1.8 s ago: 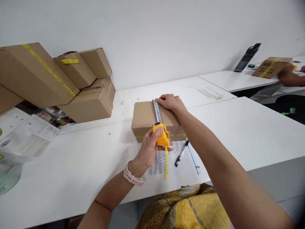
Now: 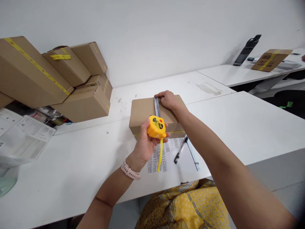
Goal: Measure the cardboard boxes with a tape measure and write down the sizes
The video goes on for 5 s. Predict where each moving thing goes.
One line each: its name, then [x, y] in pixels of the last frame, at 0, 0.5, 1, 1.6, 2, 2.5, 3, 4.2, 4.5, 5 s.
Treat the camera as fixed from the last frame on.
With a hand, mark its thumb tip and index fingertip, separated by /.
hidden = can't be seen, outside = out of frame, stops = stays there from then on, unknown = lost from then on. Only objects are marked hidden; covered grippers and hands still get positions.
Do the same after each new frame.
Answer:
yellow tape measure: [157, 127] [164, 142] [162, 142] [121, 136] [115, 108] [125, 119] [156, 142] [156, 144] [146, 148] [158, 187]
cardboard box with yellow tape: [155, 115] [155, 115] [155, 115] [159, 119] [156, 112] [153, 103] [153, 104] [152, 105] [151, 108] [155, 115]
left hand: [152, 116]/[161, 121] [168, 135]/[169, 137] [164, 135]/[166, 136] [117, 132]/[120, 128] [110, 100]/[116, 101] [126, 117]/[126, 110] [160, 142]/[157, 134] [161, 151]/[156, 136] [151, 158]/[145, 137] [162, 208]/[159, 169]
right hand: [161, 100]/[154, 98] [161, 99]/[154, 98] [161, 93]/[156, 91] [189, 111]/[183, 106] [174, 97]/[176, 96] [165, 84]/[165, 89] [163, 85]/[156, 80] [163, 89]/[156, 86] [164, 95]/[158, 90] [194, 113]/[183, 106]

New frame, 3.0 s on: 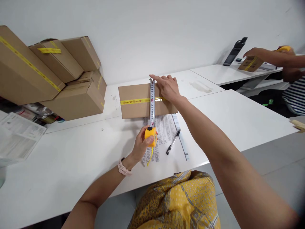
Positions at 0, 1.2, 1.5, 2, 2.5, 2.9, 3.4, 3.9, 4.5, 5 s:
yellow tape measure: [151, 136] [151, 138] [141, 142] [152, 176] [150, 166] [129, 146] stops
cardboard box with yellow tape: [147, 101] [146, 101] [145, 104] [149, 111] stops
black and clear pen: [173, 142] [173, 142] [173, 142] [173, 142] [173, 142] [171, 142] [209, 139] [199, 141] [204, 147] [202, 145]
paper sheet with handwritten numbers: [164, 138] [164, 138] [164, 138] [164, 138] [164, 138] [164, 138] [159, 148] [166, 151] [166, 147] [166, 146]
left hand: [154, 135]/[152, 129] [156, 145]/[151, 131] [146, 151]/[140, 132] [156, 196]/[154, 162] [152, 180]/[146, 147] [130, 150]/[132, 138] [167, 187]/[168, 156] [178, 195]/[183, 166] [174, 176]/[185, 166] [174, 176]/[184, 166]
right hand: [157, 81]/[150, 77] [157, 86]/[150, 82] [158, 91]/[153, 86] [185, 107]/[176, 101] [163, 148]/[158, 144] [177, 136]/[173, 137] [190, 135]/[190, 138] [181, 141]/[184, 146] [182, 145]/[186, 150] [180, 145]/[185, 150]

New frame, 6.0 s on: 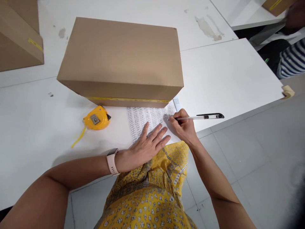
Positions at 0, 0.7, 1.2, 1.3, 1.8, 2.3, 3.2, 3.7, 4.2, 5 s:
black and clear pen: [197, 117] [197, 117] [197, 116] [199, 116] [197, 116] [197, 116] [198, 116] [210, 122] [198, 117] [198, 117]
left hand: [157, 147]/[169, 137] [158, 147]/[169, 137] [159, 146]/[169, 137] [158, 146]/[169, 137] [158, 146]/[169, 136] [159, 146]/[169, 136] [158, 146]/[169, 136] [157, 145]/[169, 137] [138, 137]/[141, 125] [108, 127]/[93, 114]
right hand: [168, 117]/[175, 121] [168, 117]/[175, 121] [169, 117]/[176, 121] [170, 116]/[176, 121] [169, 116]/[176, 120] [170, 116]/[176, 120] [172, 116]/[177, 120] [184, 109]/[185, 112] [197, 103]/[191, 90] [187, 101]/[187, 92]

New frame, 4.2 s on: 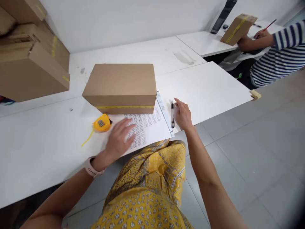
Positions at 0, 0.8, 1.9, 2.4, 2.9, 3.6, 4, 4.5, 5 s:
yellow tape measure: [102, 123] [104, 124] [106, 123] [99, 124] [86, 104] [71, 137] [96, 140] [58, 115] [27, 108]
cardboard box with yellow tape: [122, 88] [122, 88] [122, 88] [122, 88] [126, 91] [117, 102] [85, 102] stops
left hand: [133, 135]/[134, 125] [110, 130]/[100, 120] [111, 130]/[102, 120] [103, 123]/[96, 119] [72, 100]/[87, 98] [53, 138]/[69, 130] [79, 144]/[98, 126] [44, 105]/[63, 104] [28, 95]/[40, 102]
right hand: [179, 108]/[173, 99] [171, 107]/[171, 101] [176, 106]/[174, 101] [176, 106]/[177, 100] unknown

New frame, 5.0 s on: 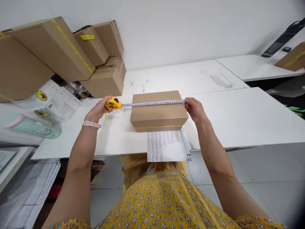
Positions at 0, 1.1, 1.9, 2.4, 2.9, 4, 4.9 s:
yellow tape measure: [113, 104] [122, 104] [159, 127] [164, 137] [128, 136] [155, 148] [157, 146]
cardboard box with yellow tape: [159, 111] [159, 111] [159, 111] [159, 111] [159, 111] [151, 104] [152, 105]
left hand: [113, 97]/[115, 102] [121, 97]/[123, 103] [157, 120]/[164, 124] [165, 129]/[167, 130] [133, 137]/[126, 127] [160, 150]/[157, 138] [160, 149]/[156, 137]
right hand: [185, 102]/[186, 101] [180, 97]/[183, 101] [156, 90]/[157, 94] [154, 90]/[157, 95] [195, 95]/[188, 96] [166, 85]/[166, 90] [161, 93]/[153, 88]

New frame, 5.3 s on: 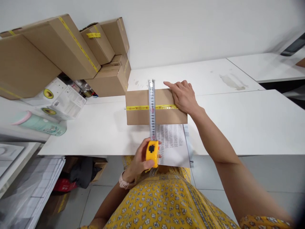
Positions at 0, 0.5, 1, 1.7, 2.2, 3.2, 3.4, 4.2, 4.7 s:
yellow tape measure: [152, 153] [126, 144] [133, 124] [158, 166] [155, 128] [151, 102] stops
cardboard box with yellow tape: [156, 107] [159, 121] [164, 110] [167, 108] stops
black and clear pen: [208, 147] [208, 147] [208, 147] [210, 137] [211, 132] [241, 154] [223, 153] [200, 141] [203, 137]
left hand: [155, 160]/[155, 141] [126, 143]/[124, 136] [136, 123]/[133, 118] [160, 181]/[165, 153] [160, 139]/[156, 119] [171, 158]/[175, 144] [173, 167]/[175, 147] [176, 156]/[177, 146] [177, 157]/[177, 145]
right hand: [170, 91]/[163, 84] [183, 125]/[184, 114] [187, 116]/[187, 112] [210, 121]/[204, 115] [200, 137]/[199, 132] [223, 151]/[227, 140] [226, 150]/[217, 150] [185, 136]/[189, 138] [186, 135]/[191, 140]

